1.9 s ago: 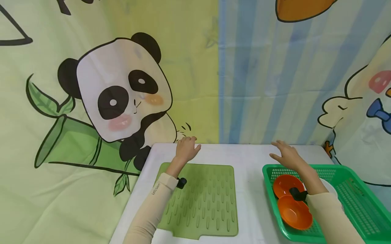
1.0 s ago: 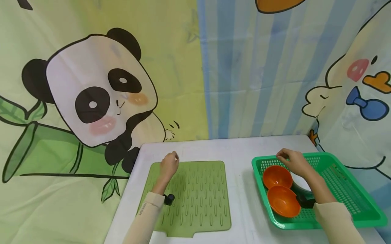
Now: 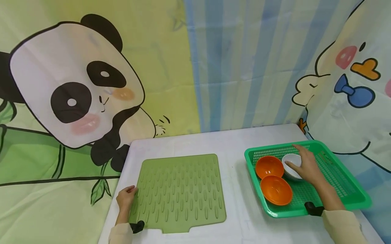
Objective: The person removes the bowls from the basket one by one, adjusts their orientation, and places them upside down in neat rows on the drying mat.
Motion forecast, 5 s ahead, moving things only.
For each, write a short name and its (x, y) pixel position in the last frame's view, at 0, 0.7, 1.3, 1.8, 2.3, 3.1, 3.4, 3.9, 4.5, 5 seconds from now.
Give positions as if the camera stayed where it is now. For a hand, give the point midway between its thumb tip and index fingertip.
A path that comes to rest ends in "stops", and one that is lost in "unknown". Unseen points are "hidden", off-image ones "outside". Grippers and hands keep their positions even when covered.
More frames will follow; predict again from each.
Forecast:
white bowl: (293, 165) (293, 165) (295, 163) (295, 162) (293, 162) (293, 162) (294, 162) (293, 159) (294, 154) (288, 148)
right hand: (289, 154) (303, 156) (301, 161) (300, 165) (298, 164) (298, 165) (297, 164) (298, 161) (299, 155) (291, 147)

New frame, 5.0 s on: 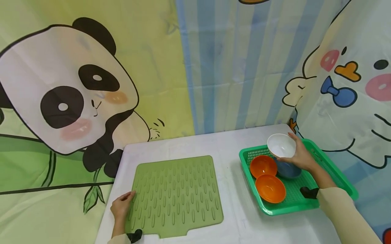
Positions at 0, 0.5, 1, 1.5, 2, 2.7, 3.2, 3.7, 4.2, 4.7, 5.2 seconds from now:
white bowl: (282, 146) (276, 142) (260, 137) (239, 134) (222, 137) (215, 139) (211, 141) (210, 142) stops
left hand: (129, 194) (129, 194) (129, 194) (129, 195) (130, 195) (130, 192) (150, 170) (187, 145) (196, 145) stops
right hand: (283, 145) (277, 142) (261, 136) (240, 134) (223, 137) (215, 140) (212, 141) (211, 143) stops

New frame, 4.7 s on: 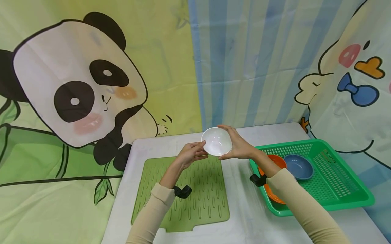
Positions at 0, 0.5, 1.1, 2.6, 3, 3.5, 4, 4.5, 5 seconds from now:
white bowl: (216, 142) (216, 142) (215, 143) (210, 148) (210, 147) (207, 149) stops
right hand: (217, 142) (217, 143) (214, 145) (211, 149) (213, 148) (211, 149) stops

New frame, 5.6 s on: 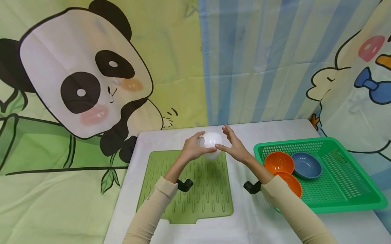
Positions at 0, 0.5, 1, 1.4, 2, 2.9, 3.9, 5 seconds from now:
white bowl: (211, 144) (210, 143) (210, 143) (211, 144) (211, 145) (208, 147) (182, 150) (158, 158)
left hand: (209, 140) (209, 143) (209, 144) (210, 144) (211, 144) (200, 139) (174, 147) (154, 157)
right hand: (219, 134) (212, 137) (210, 140) (210, 141) (212, 141) (214, 140) (190, 145) (164, 159)

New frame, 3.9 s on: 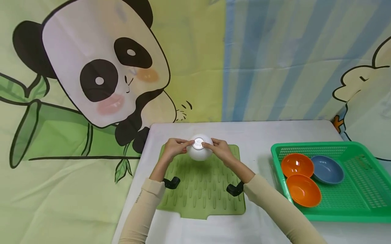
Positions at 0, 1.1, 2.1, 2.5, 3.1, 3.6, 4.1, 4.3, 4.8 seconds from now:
white bowl: (200, 147) (174, 154) (176, 155) (176, 156) (176, 156) (179, 158) stops
left hand: (189, 143) (167, 151) (168, 152) (169, 152) (170, 152) (167, 140) (178, 139) (186, 146) (193, 154)
right hand: (205, 141) (177, 153) (179, 155) (178, 157) (179, 156) (192, 143) (199, 139) (203, 142) (234, 133)

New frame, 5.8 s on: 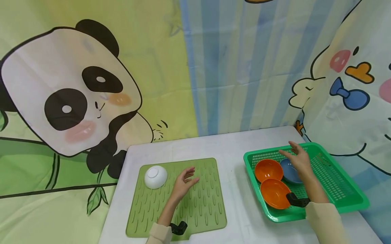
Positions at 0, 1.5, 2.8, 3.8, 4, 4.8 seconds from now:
blue bowl: (291, 171) (291, 169) (291, 169) (296, 162) (298, 159) (257, 149)
left hand: (194, 174) (186, 185) (186, 186) (186, 185) (187, 184) (194, 164)
right hand: (286, 147) (292, 169) (293, 170) (300, 163) (302, 160) (259, 150)

